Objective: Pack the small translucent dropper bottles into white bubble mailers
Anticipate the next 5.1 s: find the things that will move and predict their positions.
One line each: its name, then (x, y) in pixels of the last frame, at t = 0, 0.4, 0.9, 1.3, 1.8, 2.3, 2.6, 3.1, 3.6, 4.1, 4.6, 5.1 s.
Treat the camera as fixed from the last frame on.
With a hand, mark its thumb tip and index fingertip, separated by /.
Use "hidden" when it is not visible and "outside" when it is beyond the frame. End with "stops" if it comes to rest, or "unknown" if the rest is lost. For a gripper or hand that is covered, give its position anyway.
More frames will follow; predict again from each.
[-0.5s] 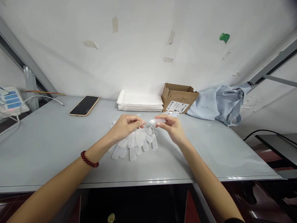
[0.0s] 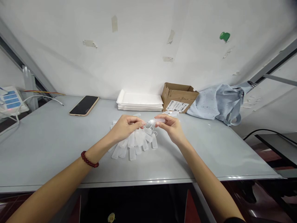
small translucent dropper bottle: (158, 121) (157, 122) (156, 124) (155, 125) (156, 126) stops
right hand: (157, 123)/(155, 118) (155, 124)/(154, 120) (154, 125)/(152, 121) (150, 128)/(148, 124) (150, 128)/(148, 126) (150, 129)/(148, 128) (150, 130)/(148, 128) (150, 130)/(147, 129) (149, 130)/(147, 129) (149, 130)/(148, 130) (150, 131)/(147, 127) (150, 132)/(148, 130)

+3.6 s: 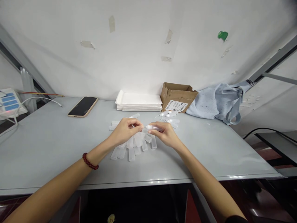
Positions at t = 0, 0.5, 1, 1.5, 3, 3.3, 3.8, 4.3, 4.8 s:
small translucent dropper bottle: (155, 128) (154, 128) (155, 127) (155, 128) (137, 121) (137, 121) hidden hidden hidden
small translucent dropper bottle: (174, 126) (174, 126) (174, 126) (174, 126) (172, 123) (172, 123) (163, 118) (157, 123) (157, 125)
left hand: (144, 126)/(143, 131) (144, 126)/(143, 131) (144, 126)/(143, 130) (144, 127)/(143, 132) (129, 117)/(129, 115) (129, 117)/(129, 115) (139, 121)/(140, 119) (142, 122)/(144, 123) (143, 123)/(145, 127)
right hand: (148, 131)/(146, 129) (148, 131)/(147, 130) (149, 131)/(146, 128) (149, 132)/(147, 130) (175, 122)/(170, 120) (176, 120)/(171, 116) (160, 120)/(157, 117) (155, 124)/(151, 122) (155, 124)/(150, 124)

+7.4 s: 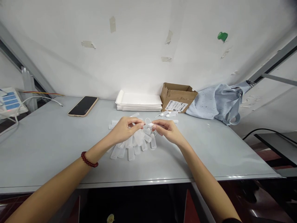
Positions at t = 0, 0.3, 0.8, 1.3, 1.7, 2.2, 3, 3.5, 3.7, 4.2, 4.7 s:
small translucent dropper bottle: (155, 126) (155, 126) (154, 128) (154, 128) (154, 128) (155, 127) (154, 129) (146, 120) (138, 119) (137, 118) hidden
small translucent dropper bottle: (173, 121) (173, 121) (173, 121) (173, 121) (173, 121) (173, 121) (173, 121) (172, 122) (172, 122) (172, 122) (163, 122)
left hand: (144, 124)/(146, 128) (145, 124)/(144, 129) (144, 126)/(143, 131) (144, 127)/(144, 132) (145, 127)/(144, 132) (144, 122)/(143, 131) (144, 126)/(143, 132) (137, 117)/(136, 122) (132, 116)/(132, 121) (130, 117)/(130, 117) (138, 121)/(139, 120)
right hand: (153, 126)/(148, 125) (152, 127)/(147, 127) (151, 128)/(147, 129) (150, 129)/(147, 131) (150, 129)/(147, 131) (152, 127)/(147, 128) (149, 130)/(146, 131) (158, 120)/(155, 121) (169, 119)/(165, 117) (174, 124)/(169, 121) (160, 121)/(156, 120)

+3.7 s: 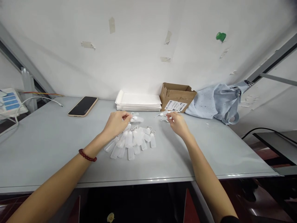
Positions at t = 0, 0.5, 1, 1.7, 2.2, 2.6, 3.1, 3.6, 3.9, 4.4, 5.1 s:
small translucent dropper bottle: (172, 121) (172, 122) (162, 121) (157, 126) (156, 128) stops
left hand: (132, 116)/(131, 121) (129, 117)/(129, 117) (137, 121)/(139, 120) (142, 123)/(143, 127) (144, 126)/(145, 129) (144, 125)/(145, 129) (144, 125)/(144, 128) (143, 126)/(143, 129) (144, 127)/(144, 130) (143, 128)/(143, 131) (143, 122)/(142, 128)
right hand: (169, 119)/(165, 117) (173, 124)/(168, 121) (160, 121)/(156, 120) (157, 124)/(152, 126) (155, 126)/(150, 126) (155, 126)/(150, 126) (154, 126)/(150, 127) (152, 127)/(149, 127) (153, 128)/(148, 128) (152, 128)/(146, 129) (153, 126)/(148, 126)

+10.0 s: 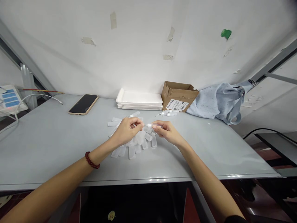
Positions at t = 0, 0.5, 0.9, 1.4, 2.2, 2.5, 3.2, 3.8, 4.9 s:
small translucent dropper bottle: (154, 126) (154, 126) (144, 119) (140, 122) (139, 123) hidden hidden hidden hidden
small translucent dropper bottle: (167, 113) (167, 113) (167, 113) (167, 114) (167, 115) (160, 118) (157, 124) (158, 126) (158, 126)
left hand: (144, 124)/(143, 129) (143, 124)/(143, 129) (137, 118)/(136, 122) (128, 118)/(129, 122) (132, 116)/(133, 119) (138, 117)/(139, 114) (143, 122)/(145, 123) (146, 124)/(148, 127) (147, 124)/(147, 127)
right hand: (153, 126)/(148, 129) (152, 126)/(148, 129) (166, 115)/(164, 114) (169, 116)/(161, 110) (165, 116)/(161, 111) (158, 118)/(155, 116) (155, 123)/(150, 121) (155, 126)/(150, 121) (154, 126)/(150, 122)

